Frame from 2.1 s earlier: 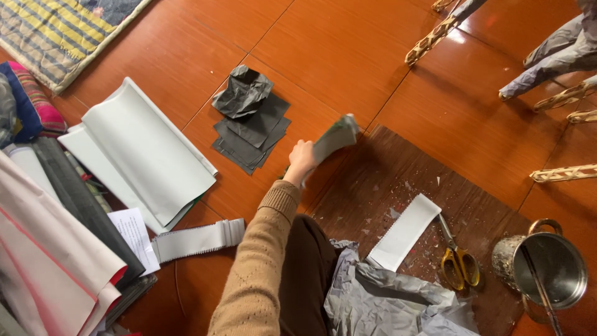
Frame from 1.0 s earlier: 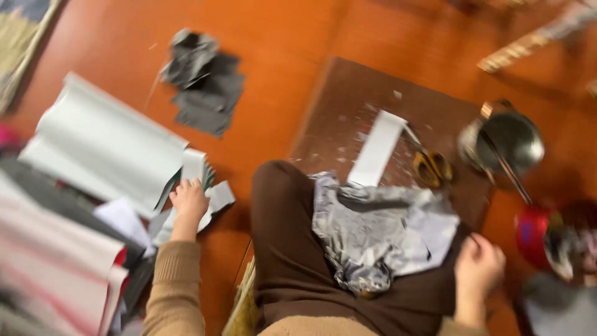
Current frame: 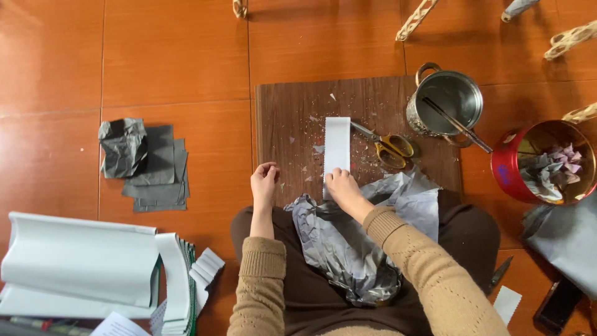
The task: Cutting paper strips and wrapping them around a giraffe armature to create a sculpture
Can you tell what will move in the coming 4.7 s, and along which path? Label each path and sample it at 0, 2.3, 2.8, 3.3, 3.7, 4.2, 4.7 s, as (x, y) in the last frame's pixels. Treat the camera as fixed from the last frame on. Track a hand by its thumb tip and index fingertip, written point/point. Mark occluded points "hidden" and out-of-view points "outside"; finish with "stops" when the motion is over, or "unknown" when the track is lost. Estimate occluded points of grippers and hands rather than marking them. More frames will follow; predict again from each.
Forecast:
long white paper strip: (337, 152) hidden hidden (375, 249) stops
crumpled dark grey paper: (123, 147) (115, 143) (140, 164) (203, 133) (367, 149) (559, 209) hidden
stack of flat dark grey sheets: (159, 171) (159, 171) (160, 163) (210, 111) (386, 140) (533, 220) (522, 228)
left hand: (273, 168)/(275, 164) (159, 167)/(151, 164) (195, 193)/(171, 180) (232, 152)/(231, 143) (375, 205)/(388, 188) (339, 226)/(339, 213) (273, 161)/(272, 167)

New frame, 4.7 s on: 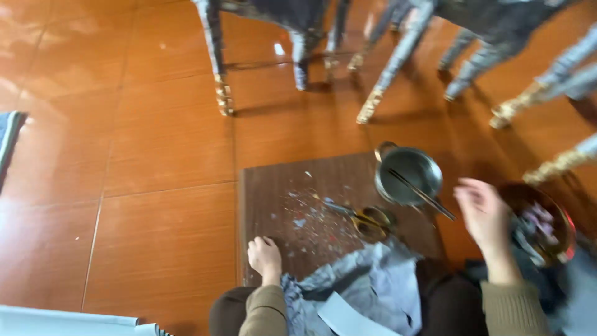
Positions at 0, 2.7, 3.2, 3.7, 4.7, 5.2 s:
crumpled dark grey paper: hidden (522, 278) (535, 253) (389, 317) (350, 316) (362, 316)
right hand: (460, 192)/(462, 182) (482, 263)/(486, 270) (514, 268)/(514, 276) (421, 313)/(409, 288) (349, 329)/outside (352, 326)/(346, 328)

